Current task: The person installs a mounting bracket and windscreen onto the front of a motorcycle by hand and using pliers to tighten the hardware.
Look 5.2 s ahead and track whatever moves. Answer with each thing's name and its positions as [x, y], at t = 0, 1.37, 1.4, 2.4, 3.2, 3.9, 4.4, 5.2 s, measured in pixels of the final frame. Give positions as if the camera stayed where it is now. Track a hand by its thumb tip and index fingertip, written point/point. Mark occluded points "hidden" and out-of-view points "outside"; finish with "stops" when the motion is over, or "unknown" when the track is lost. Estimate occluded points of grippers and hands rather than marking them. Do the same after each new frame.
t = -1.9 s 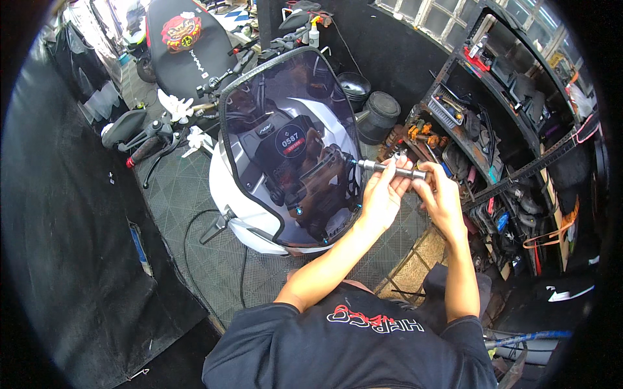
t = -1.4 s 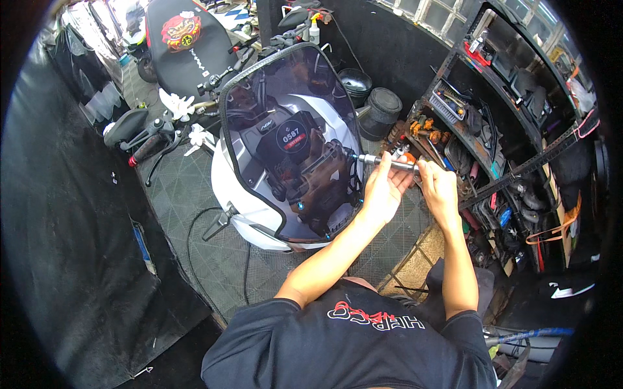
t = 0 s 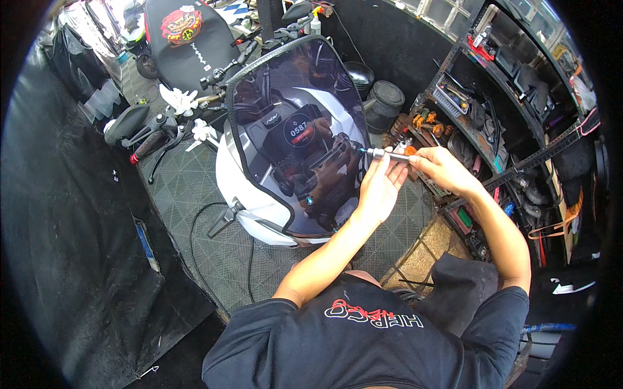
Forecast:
metal socket driver with hex bit: [397, 158] [352, 234] [350, 235] [334, 241] [340, 239] stops
left hand: [383, 158]/[391, 150] [330, 219]/[343, 202] [328, 219]/[342, 202] [323, 219]/[343, 216] [331, 219]/[344, 214] [333, 223]/[340, 218] stops
right hand: [412, 166]/[418, 166] [368, 259]/[371, 242] [366, 259]/[369, 242] [339, 264]/[346, 250] [352, 255]/[355, 251] [345, 268]/[356, 261] [341, 265]/[354, 257] [342, 260]/[354, 258]

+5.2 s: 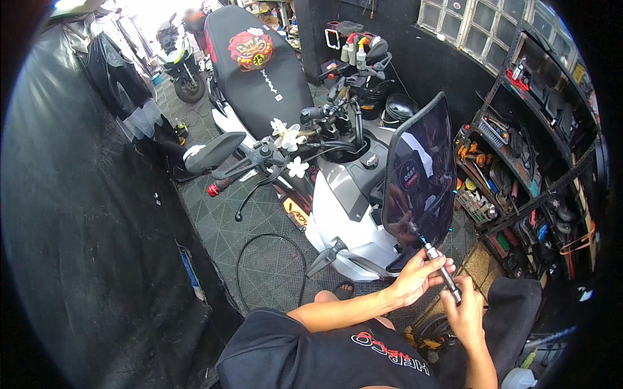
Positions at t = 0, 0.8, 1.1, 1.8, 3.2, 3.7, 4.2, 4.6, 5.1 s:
right hand: [448, 287]/[455, 285] [447, 287]/[457, 279] [459, 279]/[457, 284] [455, 289]/[464, 283] [458, 292]/[468, 282] [460, 285]/[466, 279] [457, 291]/[467, 283] [454, 293]/[466, 281] [451, 283]/[460, 268]

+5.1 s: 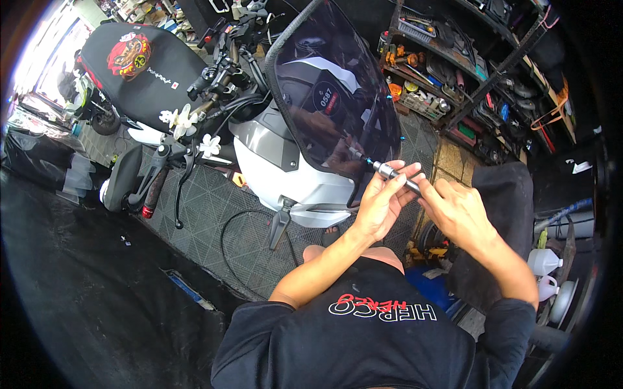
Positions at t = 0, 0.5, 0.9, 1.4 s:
metal socket driver with hex bit: [407, 183] [408, 181] [409, 183] [428, 209]
left hand: [398, 176]/[401, 164] [389, 174]/[398, 162] [388, 175]/[397, 165] [409, 197]/[419, 185]
right hand: [425, 201]/[429, 181] [423, 199]/[424, 185] [427, 198]/[426, 194] [444, 227]/[446, 210]

